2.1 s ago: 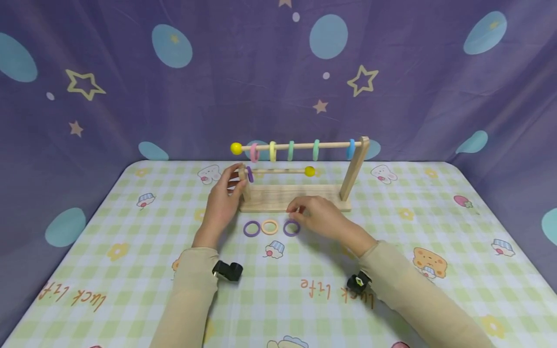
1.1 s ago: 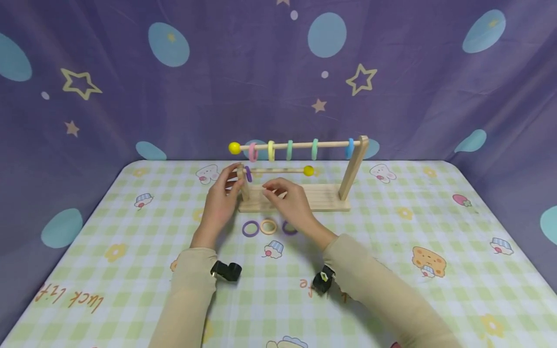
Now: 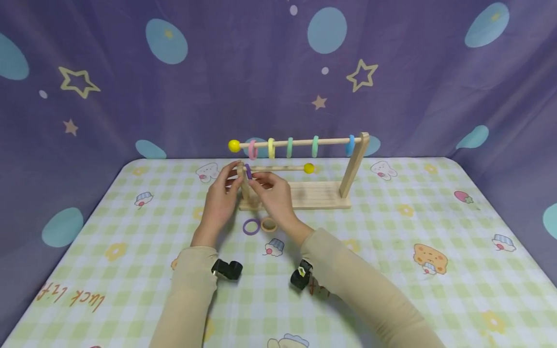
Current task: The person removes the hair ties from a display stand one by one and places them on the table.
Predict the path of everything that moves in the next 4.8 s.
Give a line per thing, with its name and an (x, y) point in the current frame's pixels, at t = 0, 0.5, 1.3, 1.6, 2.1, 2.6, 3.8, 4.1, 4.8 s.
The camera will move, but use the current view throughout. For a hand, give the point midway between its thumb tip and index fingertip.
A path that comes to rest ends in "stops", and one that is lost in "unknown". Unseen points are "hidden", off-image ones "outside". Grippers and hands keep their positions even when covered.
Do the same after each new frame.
purple hair tie: (248, 172) (249, 172) (257, 172) (260, 171) (263, 171) (268, 170) (279, 171) (282, 172) (286, 171)
right hand: (241, 179) (240, 179) (247, 179) (249, 179) (252, 179) (257, 179) (268, 179) (271, 179) (275, 178)

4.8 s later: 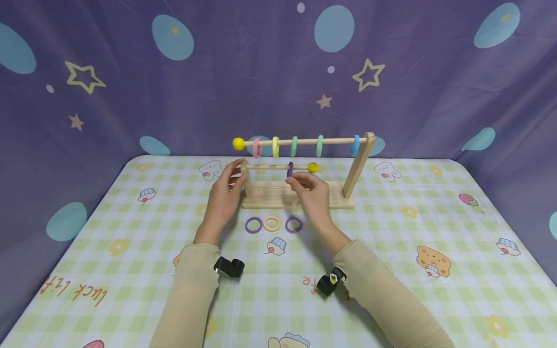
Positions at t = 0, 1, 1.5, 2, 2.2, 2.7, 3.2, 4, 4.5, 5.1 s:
purple hair tie: (290, 170) (298, 170) (302, 170) (308, 169) (310, 169) (315, 167) (319, 169) (325, 176) (327, 181) (319, 195)
right hand: (279, 176) (288, 177) (293, 177) (297, 176) (299, 176) (304, 175) (308, 176) (316, 183) (319, 188) (314, 201)

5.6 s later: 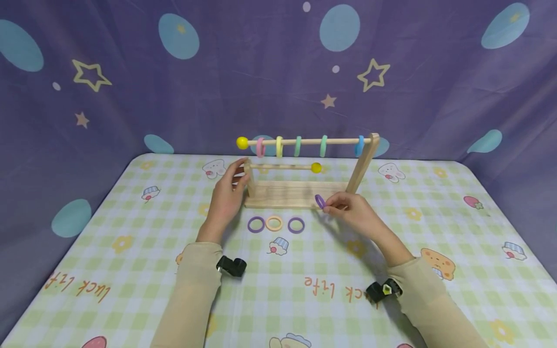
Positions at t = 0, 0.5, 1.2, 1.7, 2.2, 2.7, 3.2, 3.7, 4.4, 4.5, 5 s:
purple hair tie: (320, 202) (318, 209) (314, 219) (313, 226) stops
right hand: (316, 209) (315, 218) (312, 224) (311, 225) (312, 219) (317, 203) (325, 193) (340, 180) (357, 170) (359, 170) (365, 168)

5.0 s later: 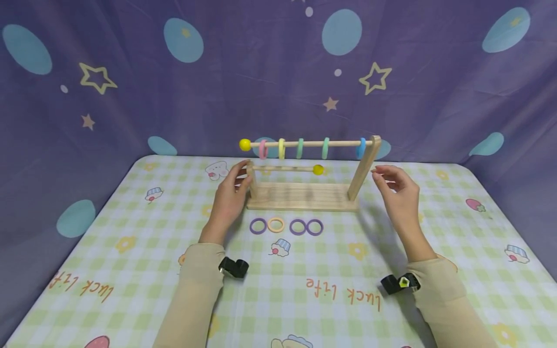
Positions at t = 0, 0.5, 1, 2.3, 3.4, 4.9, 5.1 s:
left hand: (240, 167) (241, 167) (241, 167) (236, 163) (246, 160) (254, 153) (254, 152)
right hand: (367, 170) (359, 171) (353, 169) stops

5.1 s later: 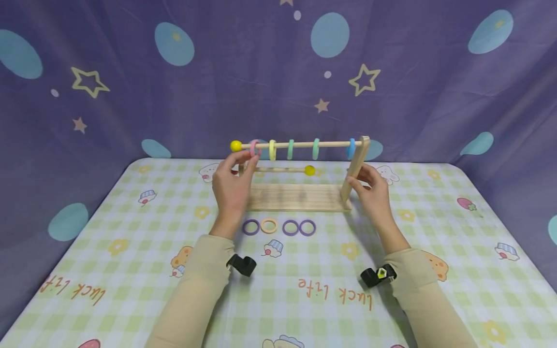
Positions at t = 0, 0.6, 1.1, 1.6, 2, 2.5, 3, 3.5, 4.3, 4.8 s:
pink hair tie: (254, 148) (247, 148) (243, 148) (237, 145) (236, 145) (233, 145) (229, 152) (238, 163) (266, 177) (273, 183)
left hand: (245, 154) (237, 154) (233, 154) (226, 152) (223, 152) (221, 152) (219, 159) (229, 170) (253, 185) (260, 189)

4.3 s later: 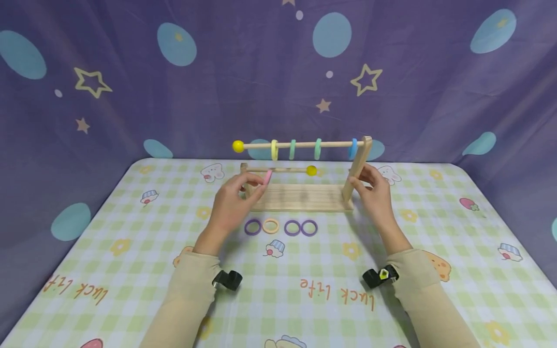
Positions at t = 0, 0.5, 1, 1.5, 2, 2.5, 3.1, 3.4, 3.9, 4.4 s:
pink hair tie: (268, 177) (274, 183) (285, 192) (297, 197) (310, 207) (315, 218) (315, 233) (314, 238) stops
left hand: (255, 185) (262, 189) (272, 197) (284, 203) (296, 212) (302, 222) (305, 237) (303, 243) stops

